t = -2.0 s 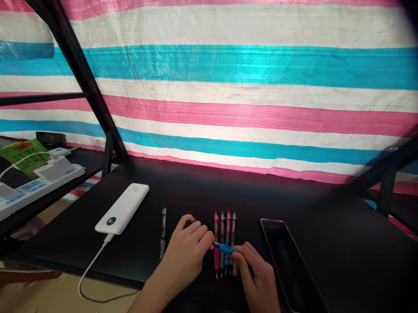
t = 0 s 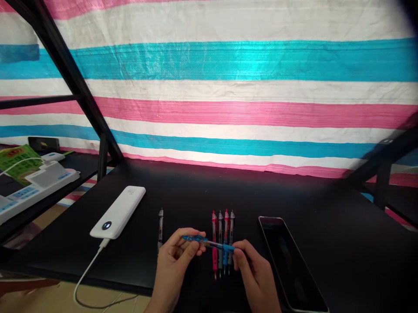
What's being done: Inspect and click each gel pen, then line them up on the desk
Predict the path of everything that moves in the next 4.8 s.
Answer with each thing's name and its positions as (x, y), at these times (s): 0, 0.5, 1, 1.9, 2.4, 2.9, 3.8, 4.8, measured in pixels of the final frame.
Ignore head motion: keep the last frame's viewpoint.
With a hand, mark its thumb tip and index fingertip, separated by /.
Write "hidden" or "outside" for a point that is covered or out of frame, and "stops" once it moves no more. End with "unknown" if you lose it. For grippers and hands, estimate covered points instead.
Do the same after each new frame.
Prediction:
blue gel pen: (213, 244) (211, 243) (210, 244) (208, 243) (208, 241) (205, 240) (206, 240) (211, 243)
left hand: (200, 236)/(199, 233) (196, 236)/(192, 231) (192, 237)/(190, 231) (191, 237)/(189, 231) (189, 235)/(187, 230) (185, 234)/(183, 229) (188, 233)/(186, 228) (192, 235)/(190, 231)
right hand: (235, 246)/(230, 261) (236, 247)/(231, 255) (236, 246)/(234, 267) (234, 246)/(231, 262) (245, 247)/(243, 247) (265, 252)/(263, 249) (261, 252)/(260, 251) (234, 251)/(235, 249)

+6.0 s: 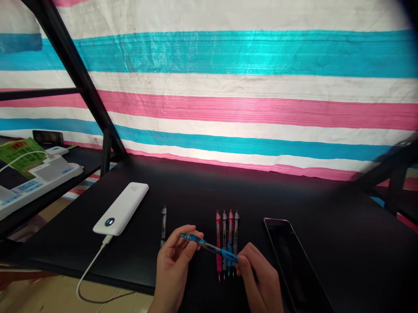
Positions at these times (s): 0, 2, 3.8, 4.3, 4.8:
blue gel pen: (212, 249) (174, 271) (159, 246) (166, 234) (166, 234)
left hand: (195, 237)/(191, 227) (190, 223)/(179, 210) (171, 219)/(176, 207) (204, 243)/(221, 242) (203, 235)/(212, 240)

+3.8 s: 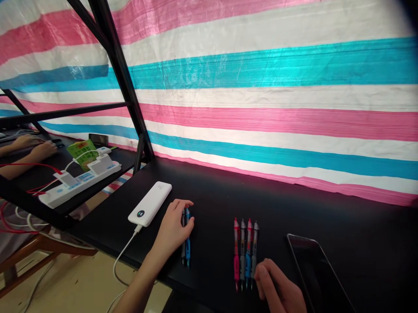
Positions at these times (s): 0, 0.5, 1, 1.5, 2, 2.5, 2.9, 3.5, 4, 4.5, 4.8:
blue gel pen: (187, 237) (197, 226) stops
left hand: (191, 218)/(196, 208) (222, 247)/(240, 250) (221, 239)/(230, 246) (233, 246)/(242, 250) (229, 243)/(235, 257) (223, 242)/(221, 235) (220, 238)/(216, 236) (214, 240)/(212, 237) (214, 241)/(211, 237) (213, 239)/(210, 234) (211, 237)/(209, 232)

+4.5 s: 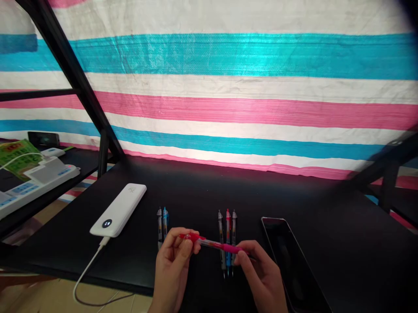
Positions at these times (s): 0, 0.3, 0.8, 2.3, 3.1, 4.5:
right hand: (239, 248)/(234, 255) (248, 250)/(247, 252) (268, 254)/(267, 254) (240, 253)/(237, 251) (239, 250)/(236, 254) (233, 252)/(232, 265)

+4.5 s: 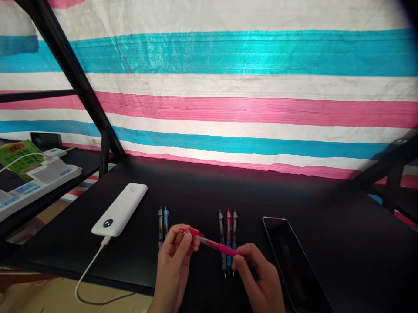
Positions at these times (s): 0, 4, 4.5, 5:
pink gel pen: (213, 244) (169, 234) stops
gray gel pen: (222, 240) (222, 240) (221, 241) (213, 247)
left hand: (190, 232)/(190, 229) (203, 245)/(220, 240) (215, 247)/(224, 246) (211, 245)/(224, 248)
right hand: (234, 252)/(232, 265) (247, 249)/(242, 267) (264, 250)/(254, 265) (248, 251)/(237, 258)

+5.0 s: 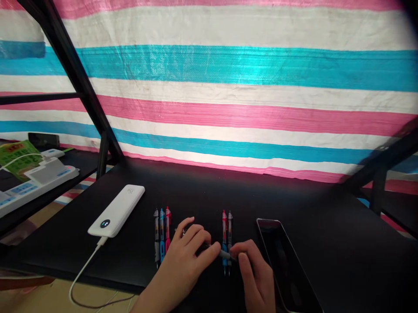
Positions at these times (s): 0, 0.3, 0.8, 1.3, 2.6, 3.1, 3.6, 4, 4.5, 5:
gray gel pen: (208, 246) (208, 245) (206, 251) (218, 240) (213, 246) (214, 247) (213, 246) (212, 247) (212, 246) (210, 242)
left hand: (206, 244)/(218, 247) (213, 245)/(218, 244) (208, 249)/(214, 260) (201, 240)/(203, 223) (194, 241)/(191, 237) (194, 240)/(191, 237) (194, 240)/(190, 237) (192, 240)/(189, 237) (191, 241)/(188, 236) (188, 240)/(186, 235)
right hand: (241, 250)/(231, 258) (229, 252)/(224, 260) (230, 258)/(224, 263) (241, 249)/(233, 258) (239, 248)/(232, 256) (237, 247)/(233, 261) (241, 246)/(234, 261) (240, 246)/(235, 266) (236, 246)/(233, 257) (250, 248)/(247, 248)

